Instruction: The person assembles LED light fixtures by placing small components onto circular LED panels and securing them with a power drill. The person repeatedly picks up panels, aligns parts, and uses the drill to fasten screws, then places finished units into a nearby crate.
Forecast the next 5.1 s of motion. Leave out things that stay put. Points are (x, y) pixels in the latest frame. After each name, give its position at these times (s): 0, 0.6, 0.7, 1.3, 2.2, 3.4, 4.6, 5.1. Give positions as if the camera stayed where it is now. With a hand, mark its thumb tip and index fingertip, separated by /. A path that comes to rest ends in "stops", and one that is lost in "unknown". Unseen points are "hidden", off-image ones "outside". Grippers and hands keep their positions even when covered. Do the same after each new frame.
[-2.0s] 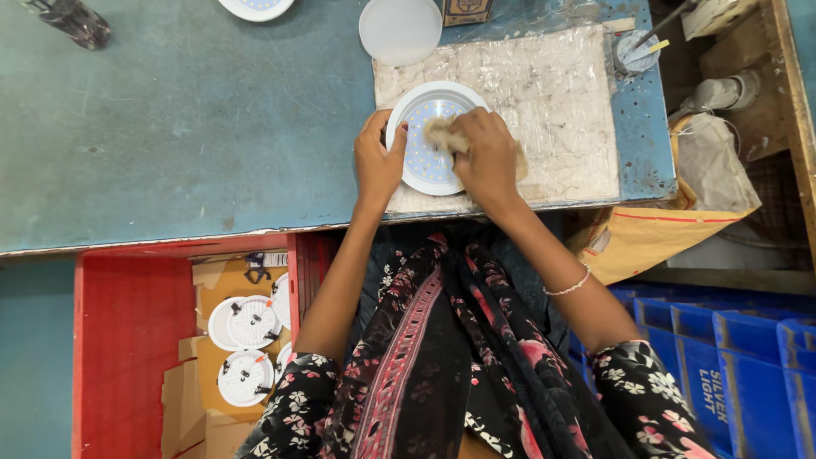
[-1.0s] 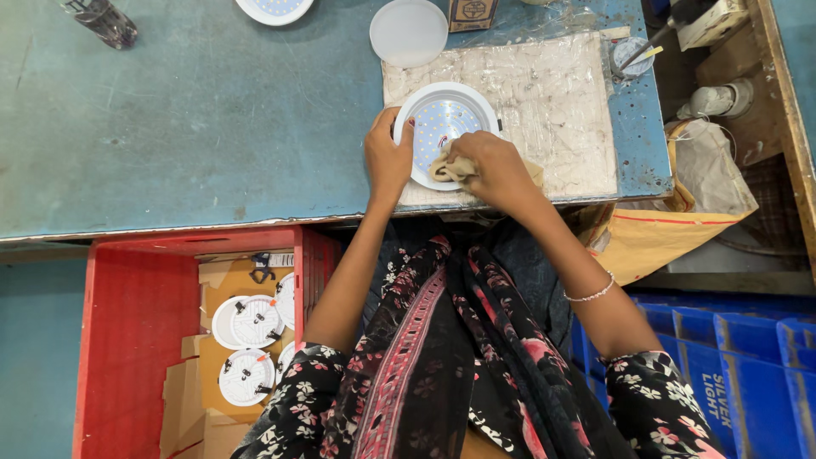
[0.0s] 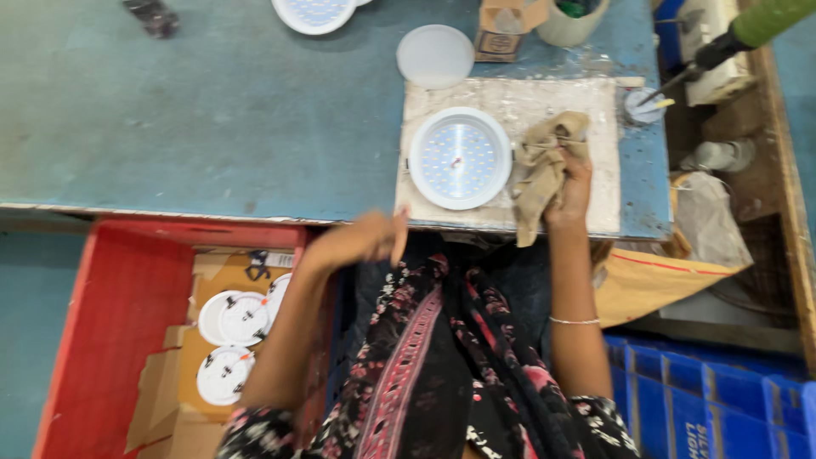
beige wiping cloth: (544, 163) (544, 158) (543, 156) (543, 161) (540, 166) (341, 120) (327, 134) (327, 134)
round frosted diffuser cover: (435, 56) (435, 56) (435, 56) (435, 56) (435, 56) (435, 56) (591, 168) (569, 228)
left hand: (399, 214)/(390, 252) (484, 444)/(448, 395) outside/(489, 428) outside outside/(575, 444) (342, 147)/(310, 120) (453, 131)/(434, 103) (433, 157)/(427, 153)
right hand: (557, 149)/(560, 131) (556, 144)/(556, 127) (553, 144)/(554, 127) (558, 148)/(558, 126) (552, 153)/(557, 134) (351, 153)/(362, 116) (601, 191)/(625, 165) (599, 246)/(600, 229)

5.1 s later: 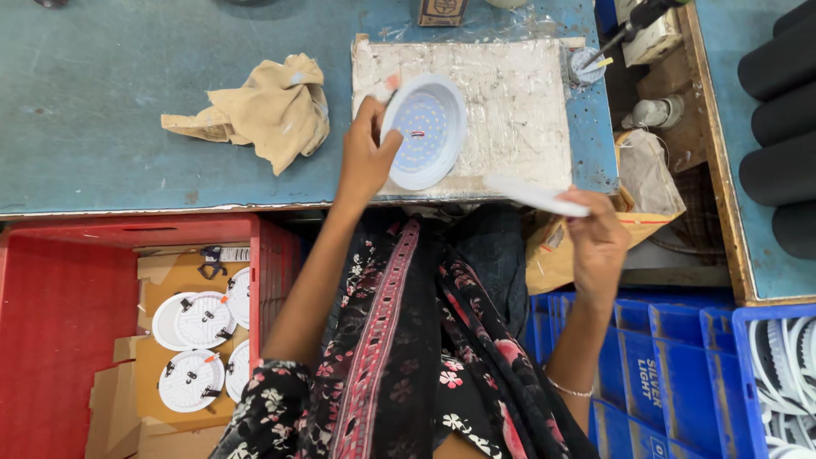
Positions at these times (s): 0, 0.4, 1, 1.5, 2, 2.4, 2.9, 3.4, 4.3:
round white LED panel housing: (422, 131) (449, 149) (444, 149) (434, 130) (437, 135) (445, 141) (452, 178) (450, 183) (449, 184)
round frosted diffuser cover: (537, 196) (453, 199) (444, 185) (441, 151) (440, 142) (447, 148) hidden hidden hidden
left hand: (395, 130)/(388, 126) (429, 152)/(421, 147) (445, 171)/(451, 131) (448, 164)/(447, 112) (426, 122)/(420, 90) (441, 133)/(424, 95) (467, 196)/(467, 116) (471, 199)/(451, 128) (458, 195)/(442, 137)
right hand: (567, 211)/(569, 195) (499, 213)/(482, 203) (476, 188)/(467, 171) (458, 158)/(468, 132) (468, 167)/(471, 141) (476, 174)/(496, 137) (459, 180)/(462, 159) (463, 132)/(466, 150) (467, 130)/(469, 158)

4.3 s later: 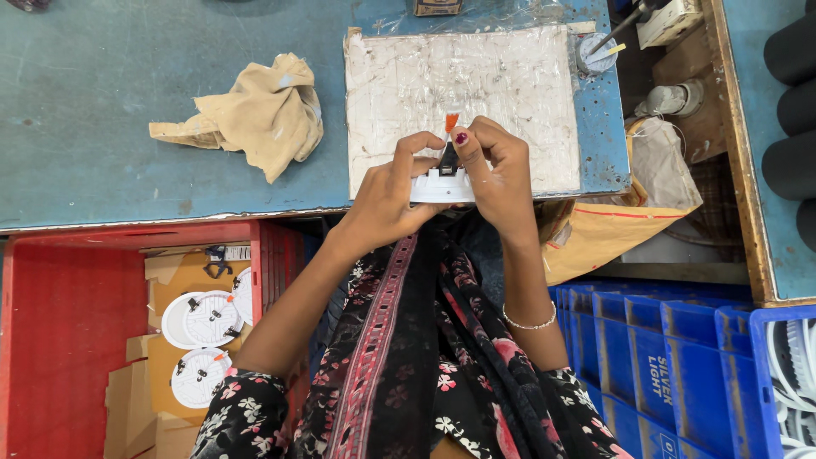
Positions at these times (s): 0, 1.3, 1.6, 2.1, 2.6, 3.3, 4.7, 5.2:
round white LED panel housing: (442, 186) (450, 189) (450, 187) (453, 189) (454, 195) (455, 199) (447, 183) (446, 180)
green electric screwdriver drill: (650, 5) (650, 5) (650, 5) (650, 5) (650, 5) (650, 5) (764, 124) (707, 139)
left hand: (451, 199)/(432, 139) (452, 208)/(451, 165) (454, 204)/(451, 161) (459, 206)/(464, 171) (468, 206)/(481, 171) (470, 207)/(485, 173) (459, 200)/(463, 163) (462, 197)/(466, 158)
right hand: (457, 132)/(461, 160) (508, 68)/(505, 65) (496, 81)/(500, 78) (502, 177)/(497, 168) (484, 194)/(484, 194) (484, 198)/(500, 195) outside outside/(779, 113)

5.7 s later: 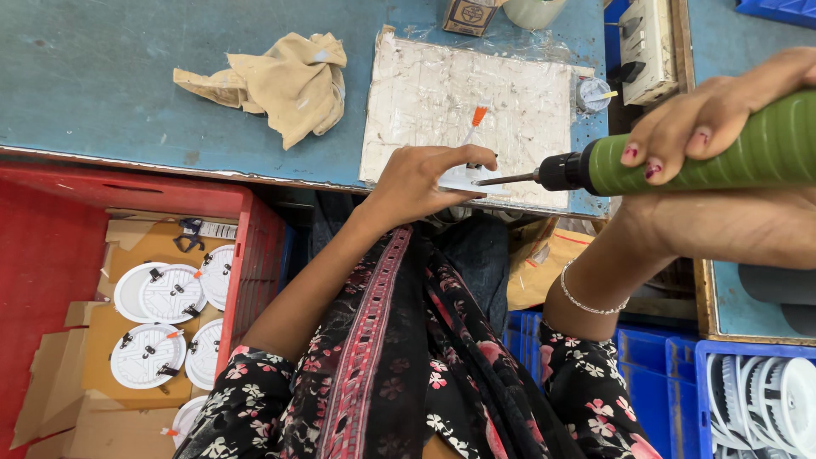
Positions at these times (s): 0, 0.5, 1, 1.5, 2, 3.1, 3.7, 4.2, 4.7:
round white LED panel housing: (467, 180) (469, 182) (468, 177) (458, 162) (450, 159) (513, 113) (495, 123) (497, 157) (479, 160)
green electric screwdriver drill: (695, 153) (698, 147) (689, 144) (755, 99) (738, 39) outside stops
left hand: (481, 196)/(491, 160) (482, 195)/(491, 162) (481, 193)/(492, 157) (470, 177)/(470, 141) (446, 144)/(435, 115) (495, 129)/(516, 92) (474, 134)/(498, 109) (486, 172)/(532, 113) (459, 176)/(499, 108)
right hand: outside/(741, 132) outside/(780, 77) outside/(736, 99) outside/(705, 92) (785, 28)/outside (540, 152)/(568, 110) (504, 145)/(537, 110) (495, 173)/(519, 134) (481, 185)/(505, 140)

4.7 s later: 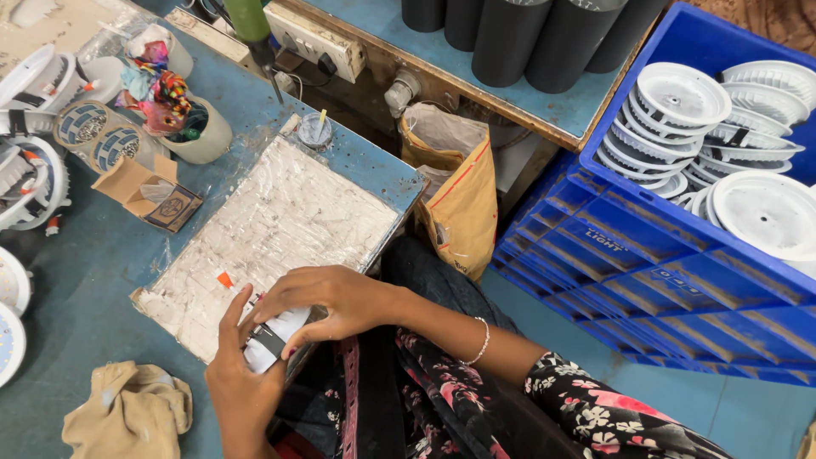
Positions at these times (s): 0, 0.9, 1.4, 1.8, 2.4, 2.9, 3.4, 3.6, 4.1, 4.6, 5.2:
round white LED panel housing: (274, 337) (265, 340) (263, 338) (268, 334) (273, 333) (266, 335) (267, 327) (271, 325) (282, 315) (284, 305) (288, 302)
left hand: (288, 344)/(240, 288) (286, 327)/(232, 321) (290, 324)/(236, 318) (288, 327)/(240, 314) (284, 343)/(253, 331) (282, 348)/(245, 342) (284, 335)/(245, 331) (289, 335)/(250, 330) (298, 338)/(276, 314) (290, 318)/(272, 298) (307, 310)/(288, 298)
right hand: (292, 355)/(261, 320) (242, 315)/(259, 309) (238, 305)/(252, 303) (247, 305)/(266, 307) (308, 229)/(300, 225) (277, 247)/(261, 229) (272, 237)/(267, 229) (272, 240)/(268, 232) (267, 241)/(269, 236) (265, 234)/(265, 227) (380, 288)/(377, 284)

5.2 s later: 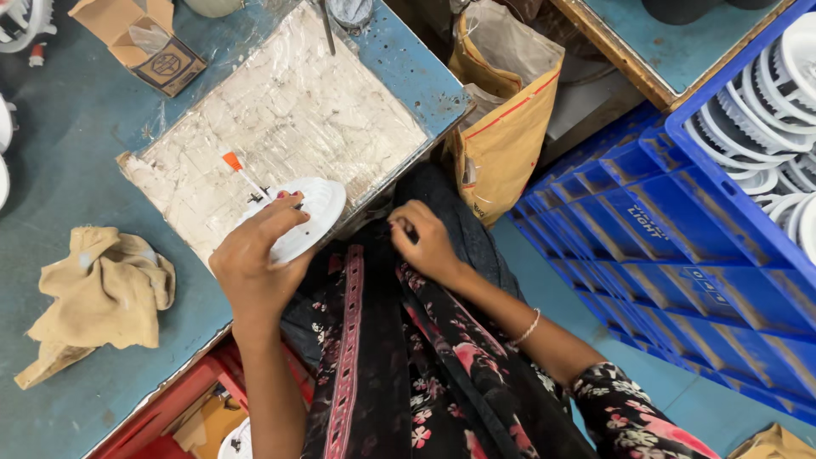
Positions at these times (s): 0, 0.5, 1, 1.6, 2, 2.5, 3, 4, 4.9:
round white LED panel housing: (296, 219) (294, 230) (292, 224) (294, 221) (292, 227) (285, 233) (293, 226) (287, 227) (285, 231)
left hand: (316, 232)/(297, 216) (299, 240)/(280, 222) (299, 236)/(284, 217) (301, 234)/(285, 213) (301, 239)/(282, 221) (292, 243)/(267, 228) (303, 236)/(280, 223) (299, 236)/(273, 223) (297, 238)/(267, 227)
right hand: (398, 220)/(396, 215) (380, 158)/(379, 131) (391, 156)/(391, 131) (403, 165)/(401, 141) (421, 180)/(420, 170) outside outside outside outside

